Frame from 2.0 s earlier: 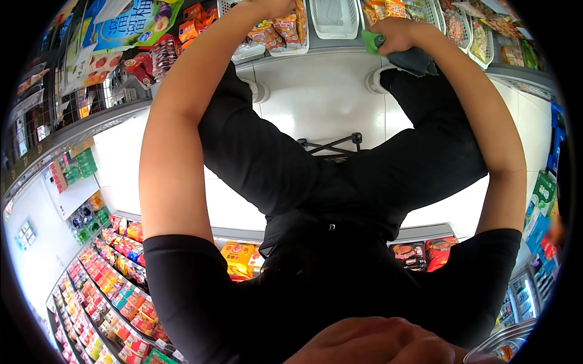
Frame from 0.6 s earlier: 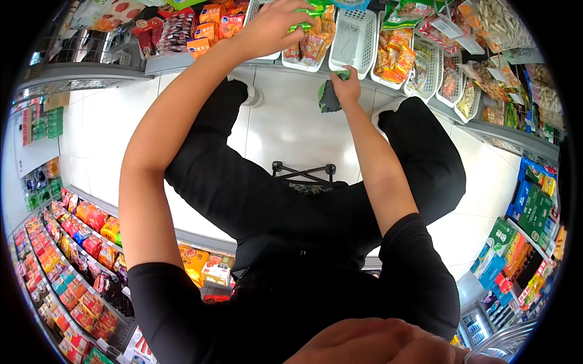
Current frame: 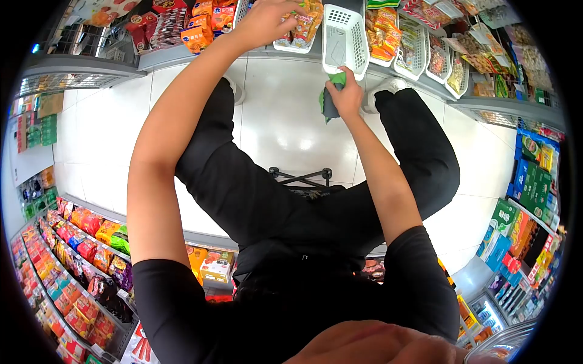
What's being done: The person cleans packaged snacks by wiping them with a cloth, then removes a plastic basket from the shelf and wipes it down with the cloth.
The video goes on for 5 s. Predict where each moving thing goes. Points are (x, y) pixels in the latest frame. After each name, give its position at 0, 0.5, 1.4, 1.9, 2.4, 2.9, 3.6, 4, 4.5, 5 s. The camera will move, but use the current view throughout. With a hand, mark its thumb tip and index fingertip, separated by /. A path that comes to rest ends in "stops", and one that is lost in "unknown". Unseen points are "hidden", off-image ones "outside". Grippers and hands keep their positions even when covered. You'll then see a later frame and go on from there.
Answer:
white plastic basket: (344, 41) (377, 64) (346, 53) (347, 60) (343, 77) (346, 80) (314, 97) (319, 108) (333, 72) (329, 73)
green and gray cloth: (331, 97) (395, 140) (417, 66) (426, 83) (400, 87) (409, 87) (405, 103) (393, 92) (378, 112) (411, 110)
green snack packet: (295, 12) (304, 0) (285, 7) (285, 7) hidden hidden hidden hidden hidden hidden
left hand: (296, 22)/(300, 17) (314, 7)/(314, 7) (291, 66)/(295, 62) (300, 71)/(303, 65) (319, 80)/(317, 70) (329, 76)/(325, 63) (322, 74)/(313, 71) (339, 90)/(326, 81) (319, 60)/(327, 27) (310, 67)/(332, 50)
right hand: (328, 82)/(341, 68) (384, 129)/(394, 102) (414, 43)/(410, 24) (403, 49)/(400, 46) (372, 63)/(371, 56) (386, 56)/(383, 56) (377, 84)/(378, 77) (349, 89)/(349, 79) (353, 84)/(357, 76) (380, 86)/(381, 72)

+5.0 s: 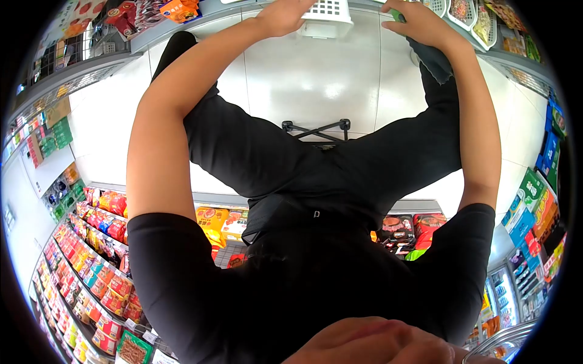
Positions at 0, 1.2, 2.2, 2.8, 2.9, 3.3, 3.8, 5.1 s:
white plastic basket: (326, 16) (336, 8) (347, 19) (347, 32) (348, 36) (350, 39) (353, 41) (332, 21)
green and gray cloth: (430, 56) (433, 55) (434, 58) (449, 50) (449, 48) (446, 50) (452, 53) (451, 52)
left hand: (301, 14)/outside (306, 10)/outside (318, 19)/(342, 3) (307, 15)/outside (310, 17)/outside (317, 28)/(342, 18) (318, 26)/(346, 9) (307, 21)/outside
right hand: (387, 26)/(388, 12) (390, 25)/(389, 10) (393, 29)/(391, 12) (420, 17)/(411, 13) (423, 15)/(412, 12) (419, 17)/(411, 12) (426, 15)/(416, 13) (431, 12)/(423, 4)

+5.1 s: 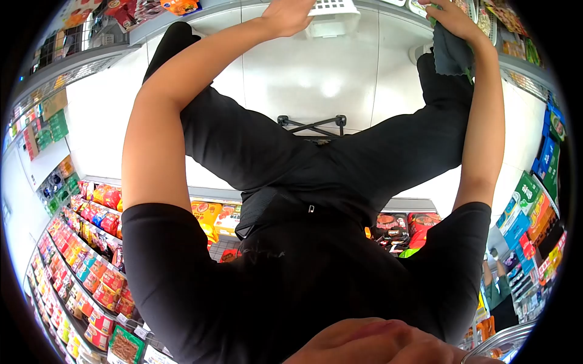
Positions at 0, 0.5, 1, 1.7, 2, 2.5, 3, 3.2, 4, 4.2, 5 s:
white plastic basket: (332, 15) (334, 17) (336, 11) outside (338, 52) (339, 57) (347, 60) (347, 60) outside outside outside
green and gray cloth: (449, 50) (449, 52) (439, 63) (445, 52) (448, 52) (452, 49) (452, 54) (453, 55) (425, 37) (402, 31) (374, 10)
left hand: (307, 15)/outside (308, 10)/outside outside outside (307, 44)/(346, 39) (311, 79)/(339, 63) (323, 76)/(347, 64) (325, 76)/(348, 61) outside outside unknown
right hand: (430, 10)/(423, 3) (428, 14)/(420, 5) (420, 46)/(407, 8) (427, 21)/outside (431, 22)/(418, 2) (434, 20)/outside (433, 19)/(428, 0) (434, 20)/(429, 1) (408, 15)/outside (381, 6)/outside outside

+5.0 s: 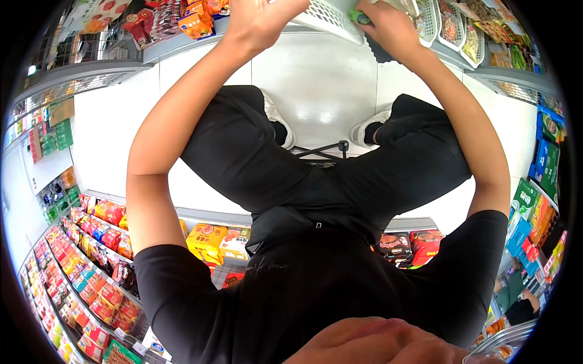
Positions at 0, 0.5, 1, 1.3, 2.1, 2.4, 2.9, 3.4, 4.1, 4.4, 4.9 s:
white plastic basket: (328, 16) (338, 23) (340, 12) (338, 16) (329, 10) outside (324, 3) (325, 9) (337, 7) (328, 4) outside
green and gray cloth: (375, 41) (383, 63) (397, 64) (381, 47) (382, 60) (412, 73) (360, 10) (388, 53) (382, 52) (376, 52) (380, 54)
left hand: outside (314, 2)/outside outside outside outside outside outside outside outside outside outside
right hand: (367, 24)/(365, 13) (361, 45)/(350, 32) (375, 42)/(372, 27) (368, 23)/(368, 9) (359, 47)/(350, 33) (390, 59)/(380, 44) (373, 16)/(359, 3) (364, 21)/(359, 16) (369, 17)/(364, 9) (354, 26)/(347, 16) (361, 39)/(347, 25)

